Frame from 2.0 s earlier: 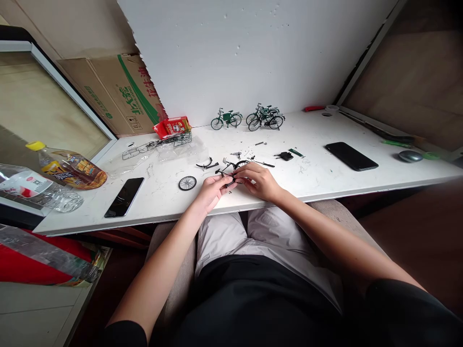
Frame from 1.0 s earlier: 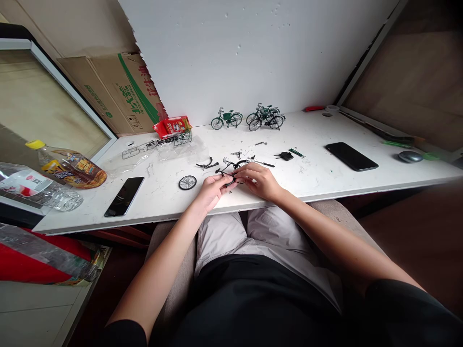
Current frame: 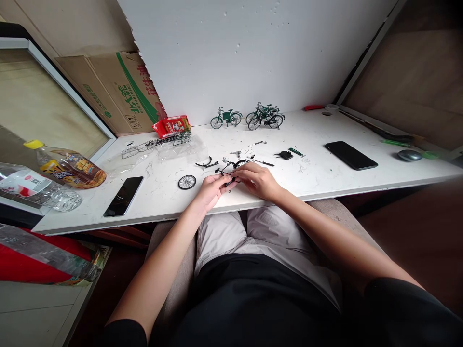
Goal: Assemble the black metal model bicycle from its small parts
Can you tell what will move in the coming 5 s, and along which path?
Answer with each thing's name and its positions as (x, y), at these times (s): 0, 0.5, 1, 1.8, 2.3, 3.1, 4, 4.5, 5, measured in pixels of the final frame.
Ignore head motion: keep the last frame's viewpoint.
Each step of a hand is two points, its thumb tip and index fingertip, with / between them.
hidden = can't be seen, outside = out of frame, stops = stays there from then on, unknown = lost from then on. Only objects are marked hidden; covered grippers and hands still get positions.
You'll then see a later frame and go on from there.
small black screwdriver: (259, 142) (259, 142) (259, 142) (259, 142) (259, 142) (254, 142) (247, 151) (237, 163) (236, 164)
right hand: (240, 179)/(231, 177) (240, 179)/(231, 178) (240, 178)/(232, 178) (240, 179)/(233, 179) (239, 179)/(233, 176) (260, 139)/(258, 141) (245, 154)/(250, 151) (237, 165)/(241, 162) (236, 166)/(241, 164)

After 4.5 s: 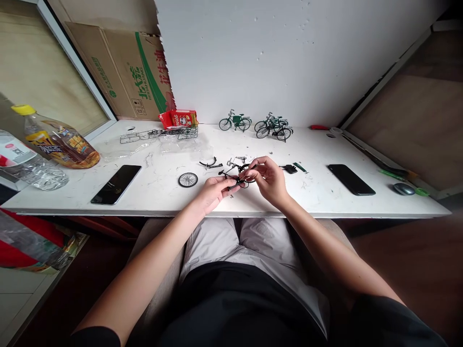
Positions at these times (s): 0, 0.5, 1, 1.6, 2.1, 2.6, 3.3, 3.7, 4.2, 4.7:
small black screwdriver: (250, 170) (249, 171) (247, 174) (245, 173) (244, 174) (244, 173) (247, 165) (248, 166) (256, 168) (251, 186)
right hand: (248, 171)/(251, 169) (246, 173)/(250, 170) (245, 174)/(248, 172) (246, 176)/(241, 170) (246, 174)/(243, 174) (245, 177)/(242, 172) (251, 170)/(249, 166) (250, 169)/(249, 167) (260, 169)/(262, 171) (233, 243)/(233, 243)

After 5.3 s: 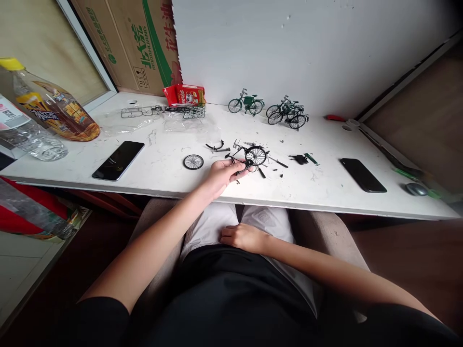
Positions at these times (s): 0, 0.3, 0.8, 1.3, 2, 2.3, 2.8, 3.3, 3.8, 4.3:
right hand: (226, 244)/(226, 244) (222, 239)/(222, 237) (222, 237)/(221, 237) (222, 233)/(221, 234) (257, 163)/(251, 165) (253, 161)/(246, 163) (247, 163)/(243, 163) stops

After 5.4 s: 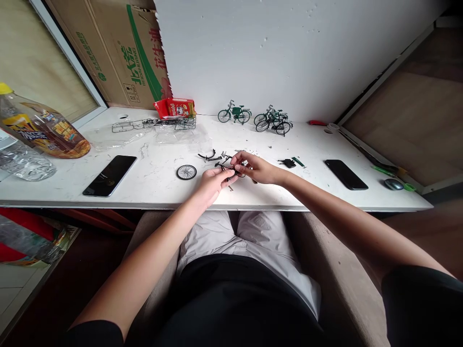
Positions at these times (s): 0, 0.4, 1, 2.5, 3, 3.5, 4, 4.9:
small black screwdriver: (254, 180) (254, 180) (252, 173) (245, 158) (245, 158) (244, 158) (244, 159) (244, 165)
right hand: (235, 166)/(233, 166) (253, 153)/(253, 157) (254, 175)/(258, 178) (248, 152)/(245, 156) (247, 153)/(244, 157) (247, 153)/(244, 157) (246, 156)/(243, 158) (246, 163)/(246, 163)

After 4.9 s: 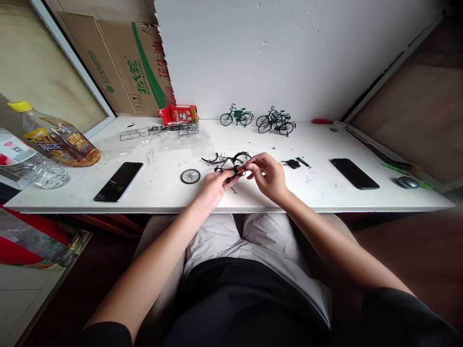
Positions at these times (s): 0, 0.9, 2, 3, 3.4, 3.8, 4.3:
small black screwdriver: (246, 169) (248, 169) (251, 174) (251, 175) (252, 175) (258, 166) (252, 175)
left hand: (235, 172)/(234, 171) (236, 172)/(236, 172) (242, 176)/(238, 175) (246, 179)/(242, 176) (245, 177)/(240, 177) stops
right hand: (248, 166)/(248, 166) (249, 169)/(250, 168) (245, 178)/(244, 175) (246, 180)/(245, 179) (246, 179)/(245, 178) (255, 166)/(248, 165) (244, 177)/(241, 177)

